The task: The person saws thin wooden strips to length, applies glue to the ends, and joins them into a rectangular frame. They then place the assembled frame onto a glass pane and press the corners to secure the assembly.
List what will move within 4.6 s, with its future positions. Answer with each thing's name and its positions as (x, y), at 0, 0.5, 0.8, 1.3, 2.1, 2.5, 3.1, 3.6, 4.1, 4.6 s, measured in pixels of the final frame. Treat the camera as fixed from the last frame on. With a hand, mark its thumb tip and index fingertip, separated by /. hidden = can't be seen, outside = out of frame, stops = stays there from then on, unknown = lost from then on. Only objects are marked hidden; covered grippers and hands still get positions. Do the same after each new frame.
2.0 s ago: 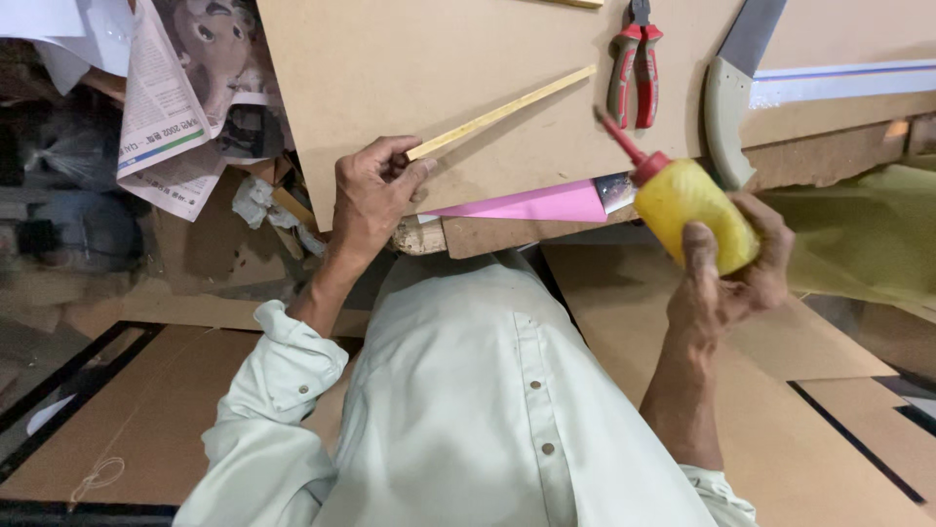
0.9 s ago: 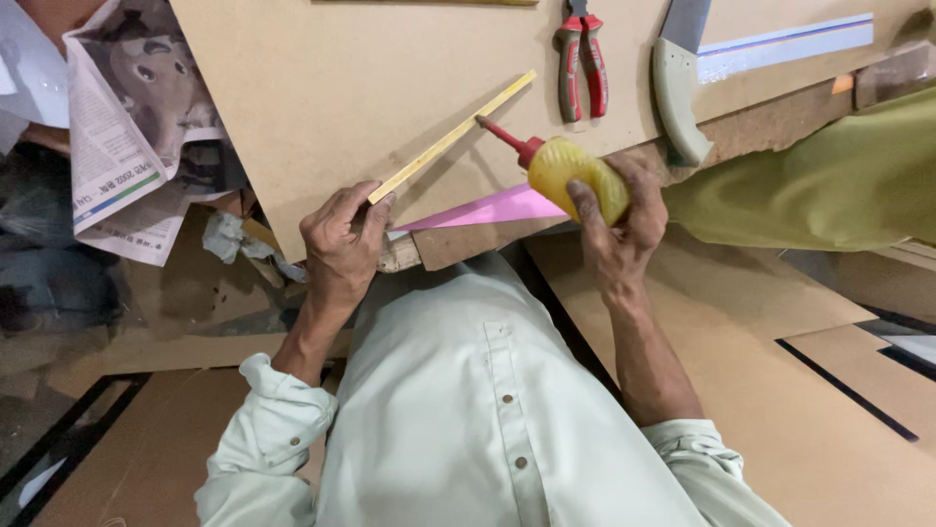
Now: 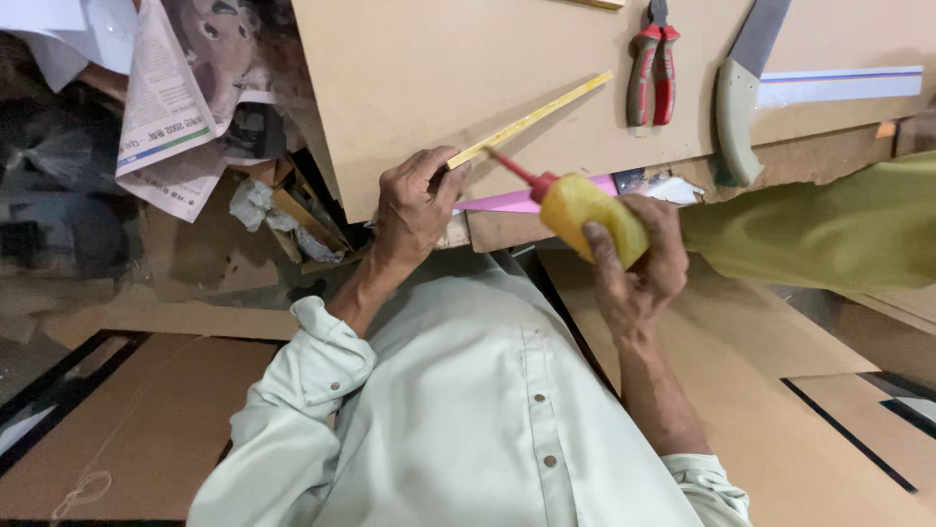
yellow glue bottle with red nozzle: (589, 218) (577, 217) (728, 158) outside outside stops
short thin wooden strip: (529, 119) (525, 116) (515, 115) (495, 109) (500, 98) (476, 107) (486, 93) stops
short thin wooden strip: (600, 3) (600, 3) (600, 3) (600, 3) (600, 3) (600, 3) (600, 3) (600, 3) outside outside
left hand: (463, 167)/(457, 152) (459, 165)/(454, 150) (448, 161)/(443, 145) (407, 154)/(398, 135) (403, 147)/(401, 128) (397, 152)/(393, 134) (391, 138)/(381, 122) outside outside (420, 1)/outside
right hand: (586, 226)/(617, 203) (579, 222)/(609, 199) (757, 170)/(766, 150) outside (462, 185)/(411, 121) (521, 159)/(490, 94) (659, 78)/(703, 8) (632, 123)/(696, 46) (639, 147)/(701, 74) (634, 148)/(699, 78)

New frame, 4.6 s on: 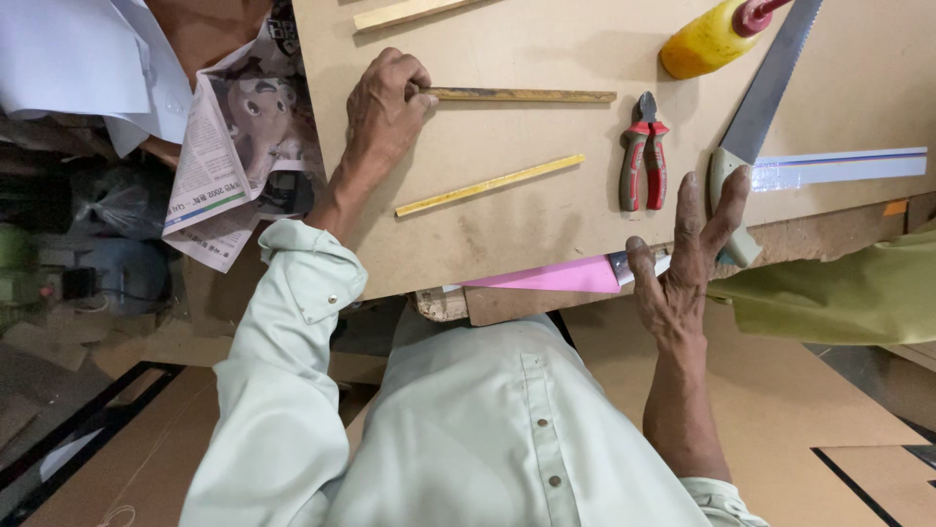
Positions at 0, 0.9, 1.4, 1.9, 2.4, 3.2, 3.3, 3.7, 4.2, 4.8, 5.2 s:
short thin wooden strip: (518, 95) (524, 111) (518, 119) (515, 122) (516, 124) (452, 101) (438, 101) (405, 111) (398, 104) (410, 123) (407, 125)
red-handled cutting pliers: (643, 151) (643, 151) (643, 151) (643, 151) (643, 151) (655, 137) (672, 139) (680, 151) (672, 139) stops
left hand: (433, 100)/(422, 90) (449, 140)/(447, 122) (449, 148)/(448, 128) (431, 158)/(427, 135) (430, 155)/(426, 131) (348, 142)/(337, 120) (339, 143)/(327, 121) (314, 160)/(306, 142) (311, 158)/(301, 139) (358, 175)/(350, 153) (361, 175)/(352, 152)
right hand: (629, 239)/(686, 182) (571, 217)/(634, 134) (494, 187)/(456, 115) (584, 145)/(576, 77) (553, 141)/(586, 74) (634, 154)/(673, 95) (622, 141)/(660, 90) (581, 131)/(613, 85) (515, 142)/(539, 90) (406, 181)/(436, 97) (379, 235)/(363, 161)

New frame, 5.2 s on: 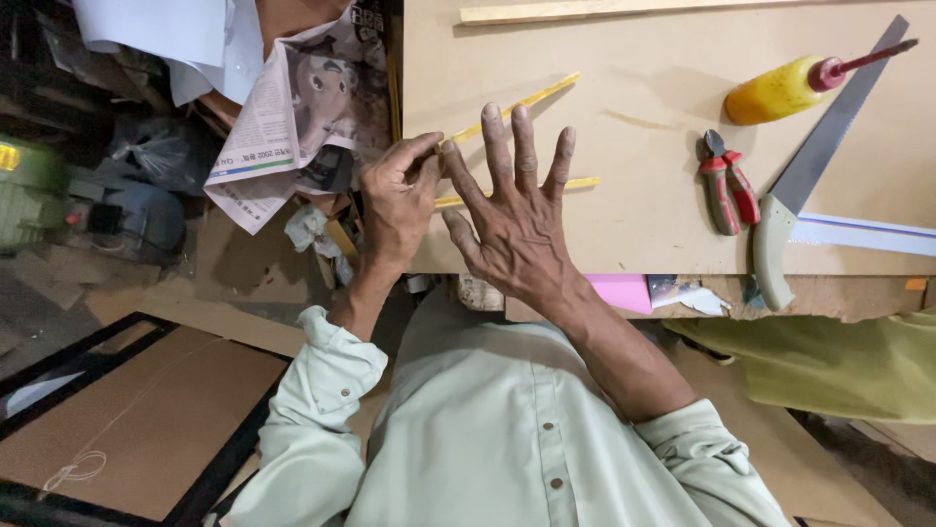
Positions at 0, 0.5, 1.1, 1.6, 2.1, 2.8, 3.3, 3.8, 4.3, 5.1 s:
short thin wooden strip: (507, 114) (506, 116) (493, 114) (520, 106) (525, 99) (550, 83) outside outside outside outside
left hand: (442, 156)/(439, 133) (444, 157)/(444, 133) (429, 157)/(426, 135) (451, 137)/(447, 115) (451, 127)/(446, 102) (479, 100)/(474, 78) (524, 67)/(532, 54) (586, 19)/(602, 12) outside outside
right hand: (450, 214)/(453, 141) (459, 204)/(459, 133) (601, 95)/(627, 35) (483, 177)/(533, 79) (465, 218)/(514, 116) (544, 194)/(523, 121) (640, 42)/(660, 15) outside outside outside

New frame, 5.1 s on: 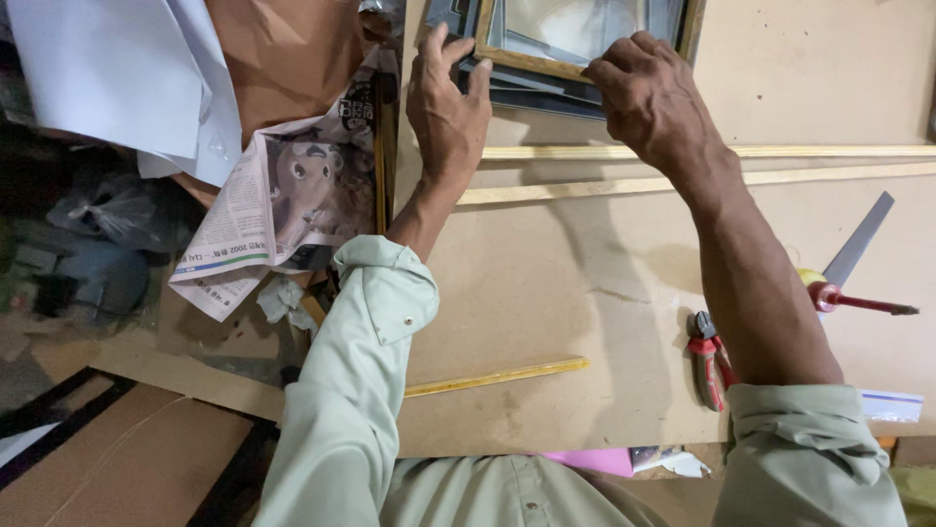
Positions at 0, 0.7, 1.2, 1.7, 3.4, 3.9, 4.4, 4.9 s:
short thin wooden strip: (490, 378) (490, 378) (490, 378) (490, 378) (490, 378) (490, 378) (497, 371) (304, 366)
short thin wooden strip: (563, 70) (577, 85) (584, 84) (587, 80) (516, 436) stops
grey picture frame with glass pane: (585, 18) (585, 18) (585, 18) outside (531, 216) (553, 301) (577, 319) (570, 309)
left hand: (483, 66)/(443, 25) (469, 62)/(442, 39) (465, 62)/(444, 41) (468, 57)/(445, 27) (504, 162)/(517, 156) (546, 203)/(554, 207) (392, 391)/(395, 346) (202, 419)/(198, 406)
right hand: (607, 79)/(597, 78) (687, 120)/(752, 91) (655, 147)/(691, 114) (669, 146)/(693, 106) (603, 409)/(615, 357) (594, 490)/(590, 466) (627, 485)/(621, 474) (606, 467)/(601, 458)

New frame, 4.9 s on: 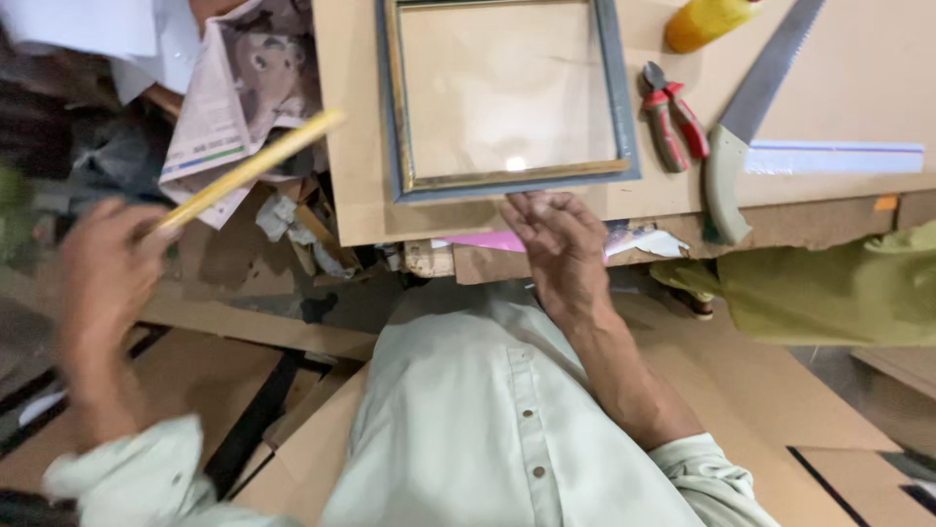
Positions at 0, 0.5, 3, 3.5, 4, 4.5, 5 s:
short thin wooden strip: (249, 170) (570, 107) (596, 104) (597, 86) (597, 91) (591, 93) (589, 98)
grey picture frame with glass pane: (507, 85) (485, 96) stops
left hand: (169, 238)/(163, 227) (489, 239)/(499, 231) unknown
right hand: (548, 205)/(545, 202) (529, 203)/(554, 169) (587, 217)/(617, 174) (592, 217)/(595, 180) (608, 165)/(669, 103) (575, 122)/(606, 50) (580, 120)/(616, 56)

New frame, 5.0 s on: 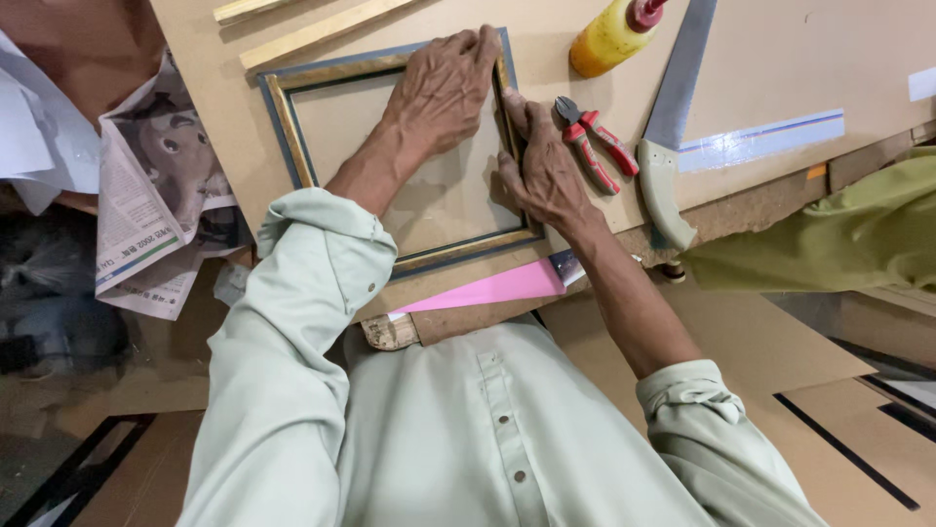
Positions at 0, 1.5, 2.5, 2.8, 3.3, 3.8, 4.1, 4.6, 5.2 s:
left hand: (467, 80)/(487, 21) (302, 231)/(265, 203) (428, 223)/(395, 175) (440, 275)/(422, 230) (507, 328)/(510, 280) (527, 293)/(531, 231) (565, 246)/(573, 166) (576, 59)/outside (215, 171)/(229, 154)
right hand: (508, 156)/(528, 90) (635, 188)/(685, 160) (647, 207)/(691, 163) (603, 231)/(678, 176) (585, 220)/(663, 164) (568, 210)/(643, 145) (574, 218)/(655, 152) (571, 197)/(653, 131) (598, 118)/(558, 87)

